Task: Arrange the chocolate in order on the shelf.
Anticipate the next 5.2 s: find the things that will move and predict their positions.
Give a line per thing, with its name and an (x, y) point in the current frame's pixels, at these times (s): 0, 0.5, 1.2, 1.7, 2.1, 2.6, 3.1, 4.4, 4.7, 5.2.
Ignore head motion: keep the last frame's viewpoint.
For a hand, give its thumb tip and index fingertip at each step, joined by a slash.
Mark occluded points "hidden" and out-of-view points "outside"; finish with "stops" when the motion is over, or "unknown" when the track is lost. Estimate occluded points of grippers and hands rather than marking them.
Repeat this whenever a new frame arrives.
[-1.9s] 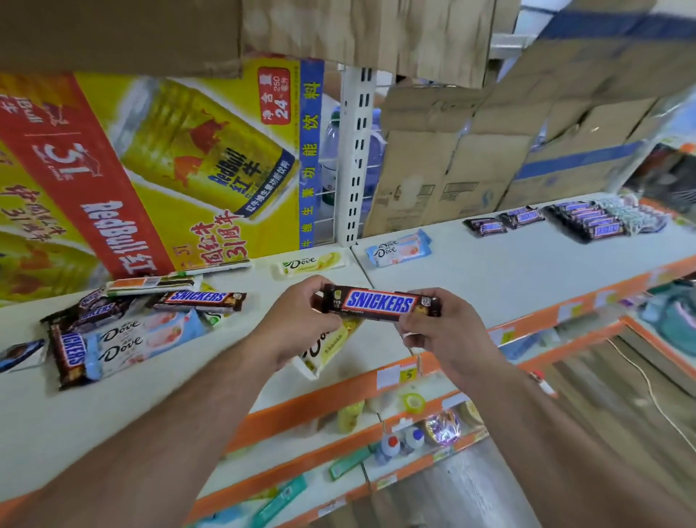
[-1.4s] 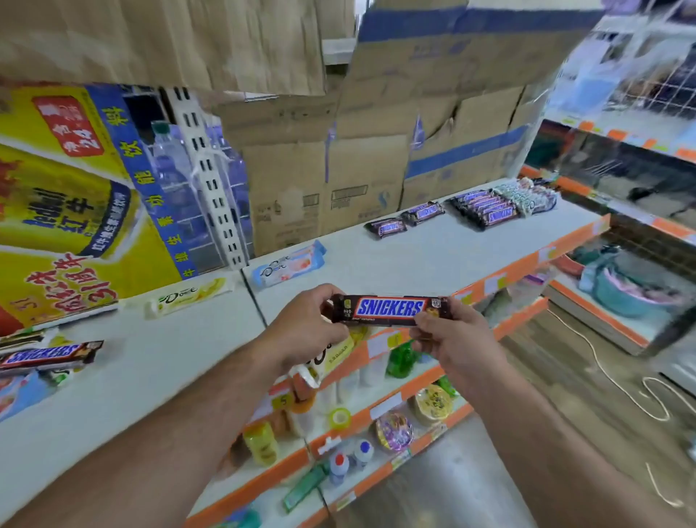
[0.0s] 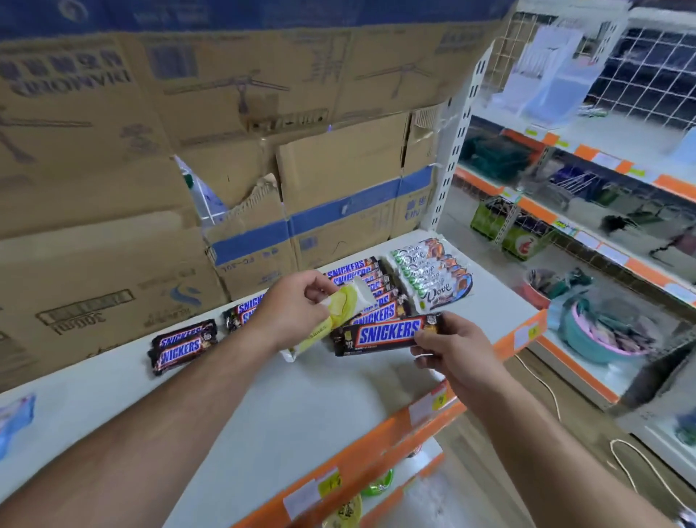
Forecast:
yellow Dove bar: (328, 317) (331, 320) (393, 348) (434, 313) (419, 323) (307, 390) outside outside outside outside
left hand: (322, 311)/(338, 295) (333, 312)/(338, 291) (388, 330)/(396, 321) (401, 320)/(404, 311) (386, 344)/(395, 326) (249, 437)/(240, 391) outside outside outside outside
right hand: (415, 341)/(413, 334) (398, 317)/(402, 308) (417, 326)/(415, 327) (458, 301)/(462, 301) (448, 317)/(440, 309) (333, 382)/(326, 375) outside outside outside outside

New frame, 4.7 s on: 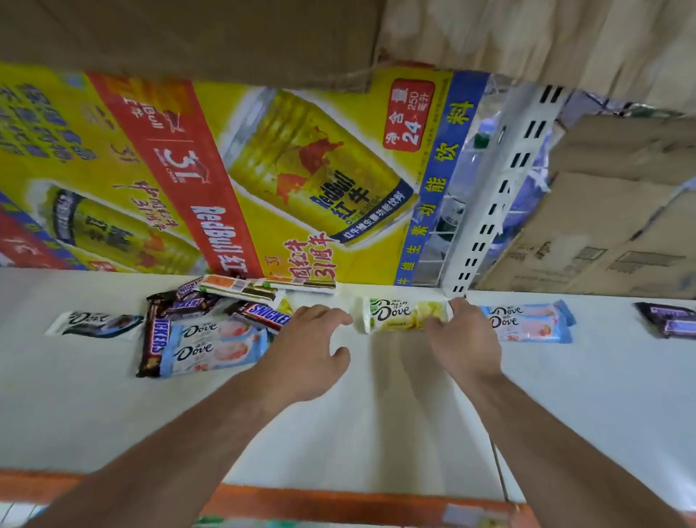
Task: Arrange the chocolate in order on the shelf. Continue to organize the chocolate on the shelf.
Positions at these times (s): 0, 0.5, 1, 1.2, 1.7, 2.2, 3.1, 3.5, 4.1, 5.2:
long Snickers bar: (264, 316) (264, 316) (264, 316) (256, 323) (256, 326) (260, 361) outside outside outside outside
light blue Dove bar: (214, 353) (214, 353) (214, 353) (224, 350) (225, 352) (220, 364) (516, 467) outside outside outside
left hand: (347, 341)/(353, 312) (326, 360)/(334, 328) (235, 385)/(244, 353) (198, 366)/(214, 336) (192, 359)/(197, 337) (207, 352)/(216, 355) (468, 453)/(497, 470) outside outside outside
right hand: (434, 321)/(444, 317) (372, 358)/(376, 328) (279, 379)/(274, 350) (264, 347)/(269, 331) (267, 346)/(270, 337) (256, 391)/(268, 381) outside outside outside outside

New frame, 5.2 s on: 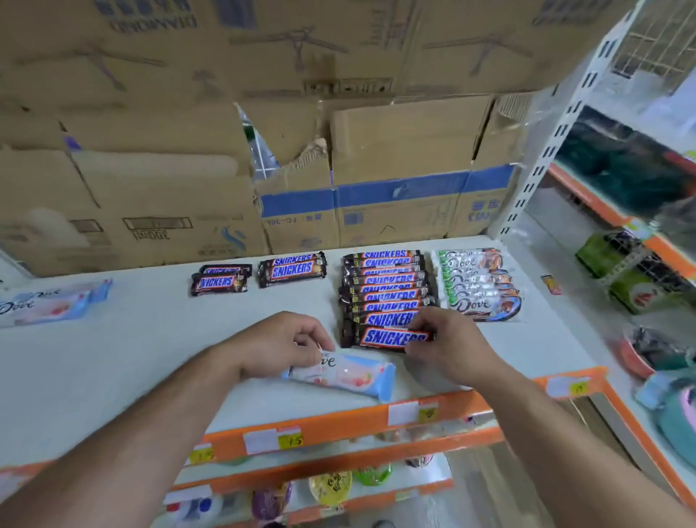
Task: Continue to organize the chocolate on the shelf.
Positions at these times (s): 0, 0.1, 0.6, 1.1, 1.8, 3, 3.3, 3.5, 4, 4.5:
light blue Dove bar: (343, 373) (345, 373) (352, 367) (352, 348) (252, 344) (2, 333) (30, 323) (37, 317) stops
left hand: (315, 356)/(330, 355) (317, 357)/(333, 354) (328, 356)/(340, 349) (327, 338)/(337, 332) (201, 363)/(221, 333) outside outside outside outside outside
right hand: (409, 347)/(412, 339) (411, 340)/(411, 334) (405, 329)/(426, 315) (398, 309)/(398, 333) (282, 337)/(277, 346) (30, 331)/(32, 331) (52, 313)/(51, 309) (60, 305)/(63, 302) outside outside

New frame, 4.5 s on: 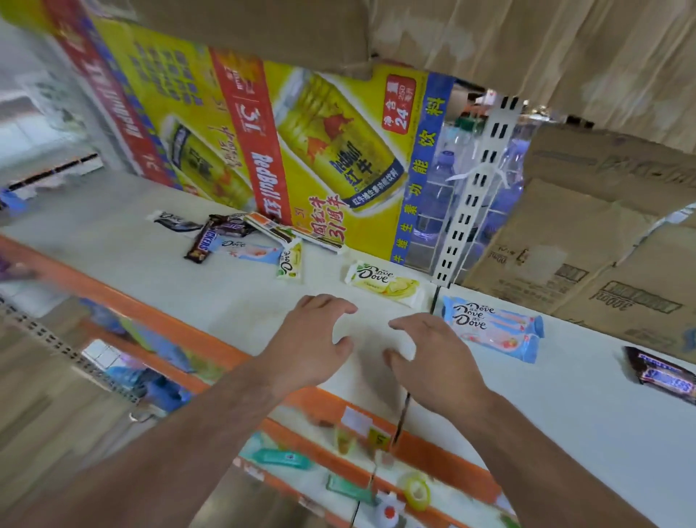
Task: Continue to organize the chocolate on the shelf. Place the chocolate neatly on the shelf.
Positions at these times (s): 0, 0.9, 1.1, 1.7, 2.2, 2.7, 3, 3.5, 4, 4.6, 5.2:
long Snickers bar: (204, 240) (204, 240) (204, 240) (203, 237) (201, 239) (190, 234) (198, 237) (254, 308) (391, 460) outside outside
light blue Dove bar: (247, 251) (247, 251) (247, 251) (240, 254) (235, 260) (220, 257) (222, 262) (277, 352) outside outside outside
left hand: (351, 333)/(356, 302) (171, 282)/(186, 262) (175, 272)/(187, 254) (188, 255)/(198, 257) (184, 248)/(191, 230) (170, 235)/(174, 239) (181, 240)/(177, 235) (228, 317)/(233, 305) (362, 477)/(380, 461) outside outside
right hand: (387, 346)/(388, 317) (209, 275)/(221, 260) (221, 262)/(230, 247) (226, 260)/(242, 246) (216, 263)/(235, 253) (205, 254)/(205, 260) (205, 255)/(200, 262) (251, 341)/(259, 363) outside outside outside

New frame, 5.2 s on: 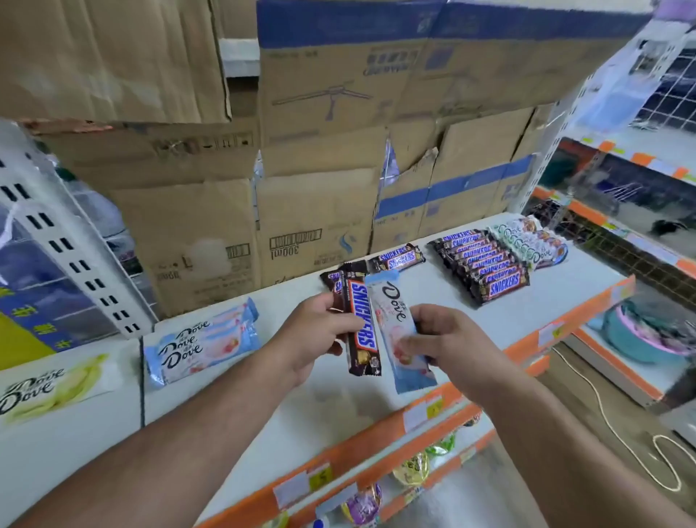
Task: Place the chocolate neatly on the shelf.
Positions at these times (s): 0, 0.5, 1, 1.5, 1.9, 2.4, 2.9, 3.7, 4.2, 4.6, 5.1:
long Snickers bar: (360, 319) (371, 309) (317, 348) (154, 410) (55, 439) (88, 416) (247, 365) (543, 342) (561, 309) (542, 290) (553, 283)
light blue Dove bar: (400, 331) (386, 320) (336, 342) (260, 371) (209, 372) (207, 361) (205, 370) stops
left hand: (359, 325)/(362, 315) (357, 299)/(354, 303) (291, 331)/(295, 341) (152, 390)/(167, 399) (78, 412)/(93, 419) (120, 404)/(128, 402) (269, 367)/(268, 354) (474, 348)/(468, 334) (480, 310)/(482, 290) (473, 284)/(472, 266) (490, 286)/(481, 268)
right hand: (399, 346)/(390, 333) (397, 325)/(382, 321) (353, 345)/(336, 347) (259, 381)/(257, 371) (217, 374)/(201, 367) (213, 353)/(213, 358) (290, 363)/(290, 369) (522, 349)/(517, 346) (544, 319)/(544, 318) (532, 298)/(533, 298) (530, 284)/(535, 277)

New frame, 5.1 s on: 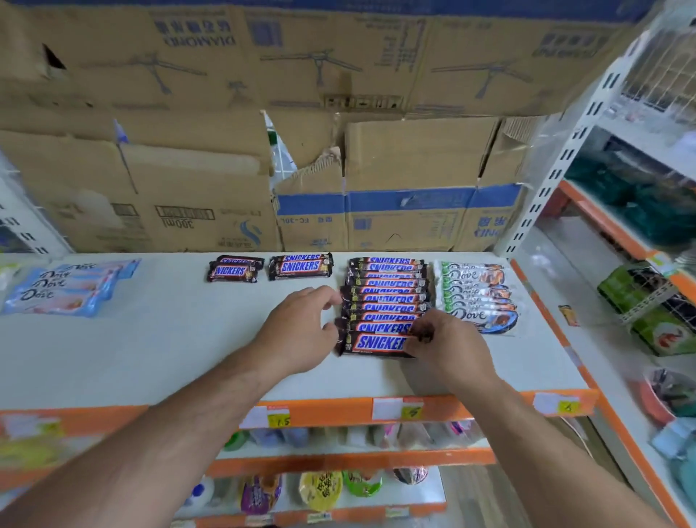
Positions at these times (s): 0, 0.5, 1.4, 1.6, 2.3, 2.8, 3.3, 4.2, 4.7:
long Snickers bar: (385, 344) (402, 350) (335, 378) hidden hidden hidden hidden hidden hidden
left hand: (331, 321)/(340, 299) (330, 358)/(331, 328) (68, 427)/(71, 372) outside outside outside outside outside outside
right hand: (407, 340)/(415, 334) (410, 352)/(419, 343) (108, 419)/(121, 366) outside outside outside outside outside outside

